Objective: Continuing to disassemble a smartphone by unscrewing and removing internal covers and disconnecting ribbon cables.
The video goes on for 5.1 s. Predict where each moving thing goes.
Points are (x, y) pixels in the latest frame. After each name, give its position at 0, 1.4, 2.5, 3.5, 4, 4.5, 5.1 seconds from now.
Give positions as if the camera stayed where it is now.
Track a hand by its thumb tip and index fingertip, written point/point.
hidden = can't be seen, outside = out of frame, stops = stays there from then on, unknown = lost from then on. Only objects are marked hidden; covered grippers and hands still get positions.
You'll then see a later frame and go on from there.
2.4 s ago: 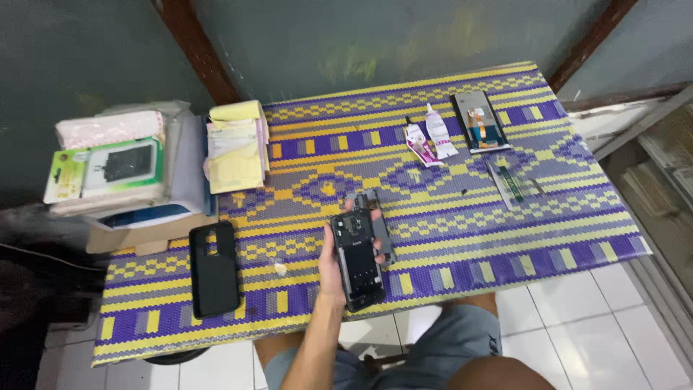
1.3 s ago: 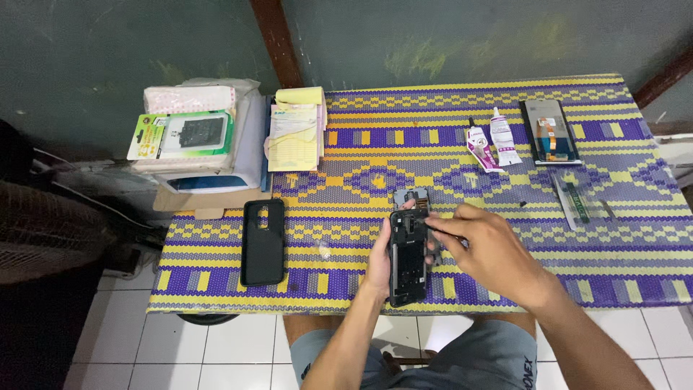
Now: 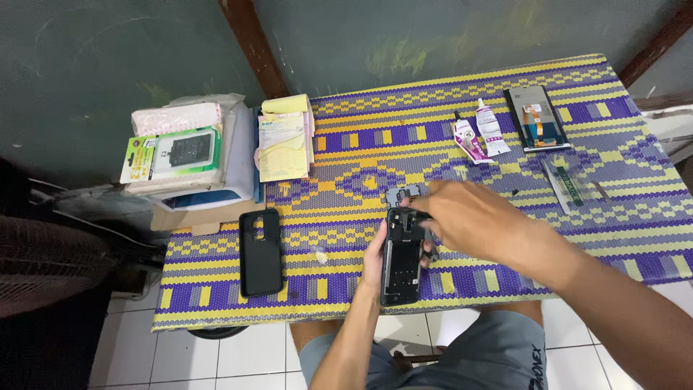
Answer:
small black screwdriver: hidden hidden hidden (505, 231) (501, 230) (497, 237) (428, 236)
left hand: (384, 219)/(420, 219) (384, 221)/(423, 221) (393, 227)/(424, 227) (375, 225)/(396, 202) (375, 227)/(394, 201) (375, 226)/(402, 204) (371, 231)/(399, 204)
right hand: (424, 221)/(417, 218) (430, 222)/(418, 219) (438, 226)/(420, 214) (510, 242)/(491, 228) (514, 261)/(485, 224) (494, 250)/(480, 219) (440, 252)/(427, 233)

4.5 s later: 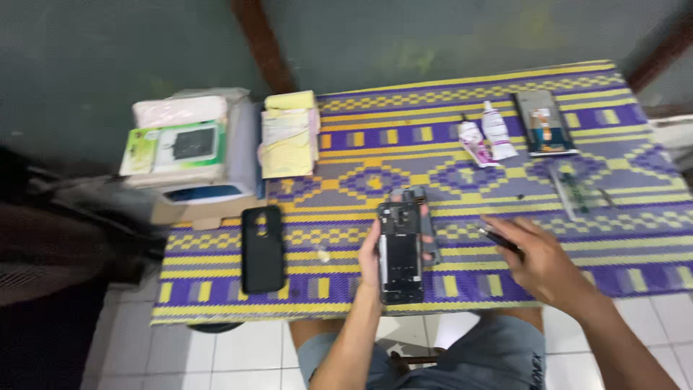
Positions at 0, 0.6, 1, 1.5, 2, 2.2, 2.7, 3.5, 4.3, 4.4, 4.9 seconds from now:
small black screwdriver: (500, 241) (433, 238) (435, 240) hidden hidden hidden hidden hidden hidden hidden (488, 215)
left hand: (378, 226)/(406, 205) (375, 231)/(404, 204) (382, 236)/(405, 206) (391, 237)/(412, 225) (382, 225)/(418, 223) (382, 226)/(416, 219) (383, 223)/(413, 217) (383, 227)/(413, 212) (384, 227)/(409, 209) (381, 226)/(416, 214) (379, 227)/(401, 202)
right hand: (497, 254)/(484, 222) (444, 254)/(431, 235) (443, 253)/(428, 231) (438, 244)/(443, 251) (433, 240)/(446, 248) (444, 241)/(440, 241) (446, 238)/(437, 233) (446, 237)/(434, 233) (442, 233)/(440, 236) (447, 231)/(442, 232) (483, 224)/(471, 208)

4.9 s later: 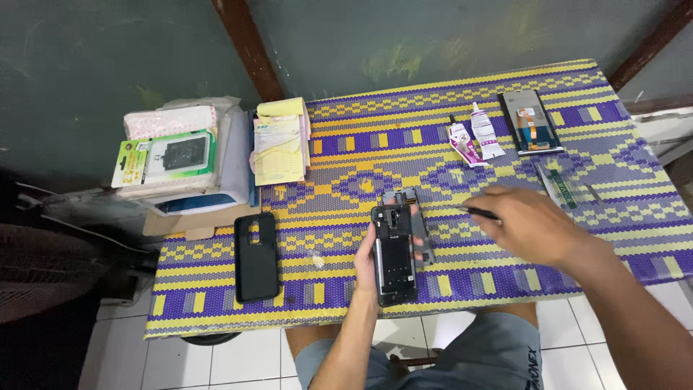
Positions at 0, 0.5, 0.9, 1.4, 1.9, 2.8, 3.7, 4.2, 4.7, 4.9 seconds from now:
small black screwdriver: (482, 213) (497, 224) (496, 225) (439, 233) (437, 233) hidden hidden hidden hidden hidden
left hand: (374, 230)/(396, 203) (372, 230)/(395, 205) (371, 231)/(393, 204) (373, 234)/(401, 208) (376, 236)/(402, 207) (380, 232)/(411, 212) (376, 229)/(415, 223) (378, 227)/(419, 223) (378, 227)/(413, 222) (374, 225)/(410, 222)
right hand: (477, 223)/(465, 208) (502, 235)/(480, 216) (514, 249)/(483, 214) (450, 246)/(437, 232) (449, 244)/(433, 234) (446, 231)/(438, 230) (445, 230)/(437, 226) (443, 232)/(436, 223) (438, 237)/(429, 225) (439, 232)/(431, 228)

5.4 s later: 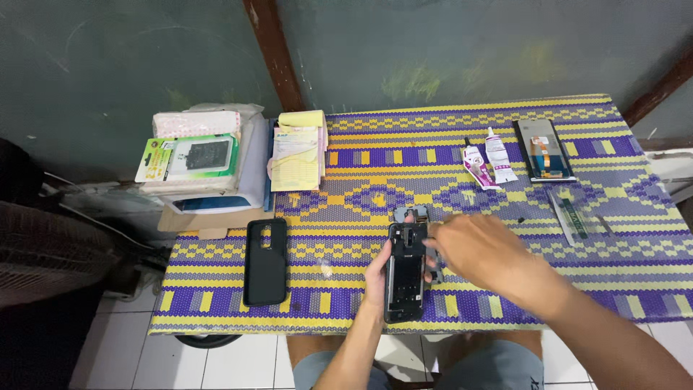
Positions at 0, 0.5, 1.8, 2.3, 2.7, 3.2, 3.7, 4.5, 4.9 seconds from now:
small black screwdriver: hidden hidden hidden (487, 224) (523, 247) (510, 237) (508, 226) (431, 251) hidden
left hand: (387, 240)/(423, 239) (388, 241)/(425, 238) (388, 244)/(423, 235) (384, 243)/(413, 225) (388, 246)/(410, 221) (386, 247)/(409, 222) (381, 245)/(408, 223) (381, 245)/(410, 222) (393, 247)/(413, 230)
right hand: (449, 248)/(442, 248) (445, 242)/(438, 241) (452, 246)/(443, 245) (483, 236)/(468, 224) (526, 257)/(505, 239) (520, 264)/(487, 231) (516, 238)/(492, 212) (438, 264)/(428, 252) (441, 260)/(426, 261)

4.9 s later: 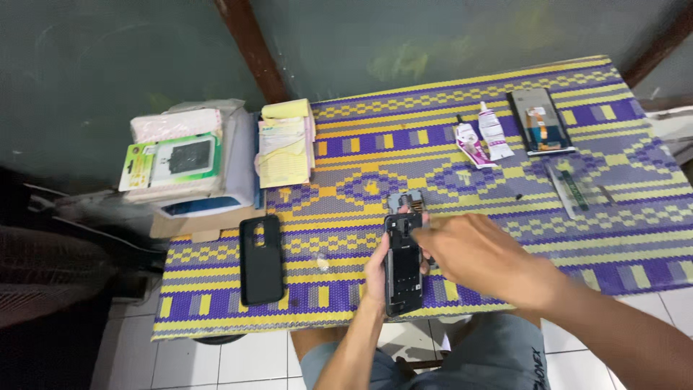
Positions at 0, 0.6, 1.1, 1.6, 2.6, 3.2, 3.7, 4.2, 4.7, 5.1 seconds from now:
small black screwdriver: hidden hidden hidden hidden hidden (426, 230) (500, 209) (497, 209) (496, 209) (429, 253)
left hand: (387, 238)/(407, 219) (373, 230)/(411, 231) (380, 233)/(418, 231) (377, 230)/(417, 229) (379, 232)/(414, 225) (381, 236)/(405, 212) (376, 234)/(399, 209) (376, 234)/(399, 210) (371, 234)/(409, 214) (371, 236)/(406, 214)
right hand: (434, 250)/(419, 252) (432, 244)/(415, 238) (428, 241)/(416, 237) (432, 242)/(408, 235) (427, 240)/(418, 242) (432, 237)/(427, 244) (509, 222)/(479, 206) (514, 233)/(470, 212) (495, 224)/(479, 199) (440, 265)/(420, 250)

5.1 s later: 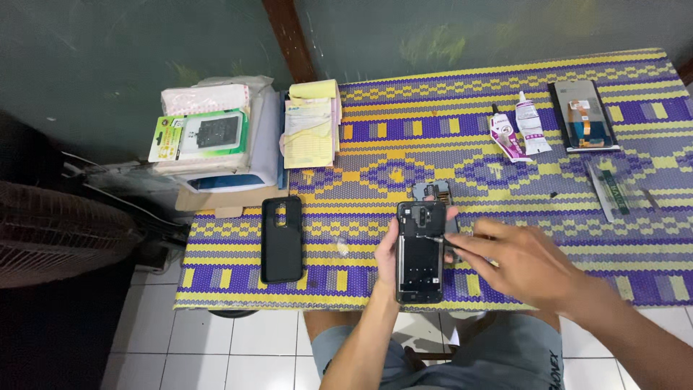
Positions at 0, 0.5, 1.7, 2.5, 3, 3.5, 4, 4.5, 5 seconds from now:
small black screwdriver: (457, 246) (450, 248) hidden hidden hidden hidden (543, 198) (535, 203) (536, 204)
left hand: (396, 223)/(435, 204) (405, 229)/(431, 201) (410, 223)/(447, 231) (413, 224)/(444, 222) (410, 216)/(449, 220) (412, 220)/(450, 222) (400, 218)/(434, 206) stops
right hand: (467, 259)/(447, 242) (462, 263)/(452, 255) (456, 247)/(451, 243) (460, 242)/(451, 236) (463, 241)/(458, 235) (467, 240)/(460, 239) (539, 204)/(522, 197) (531, 226)/(503, 204) (542, 220)/(515, 190)

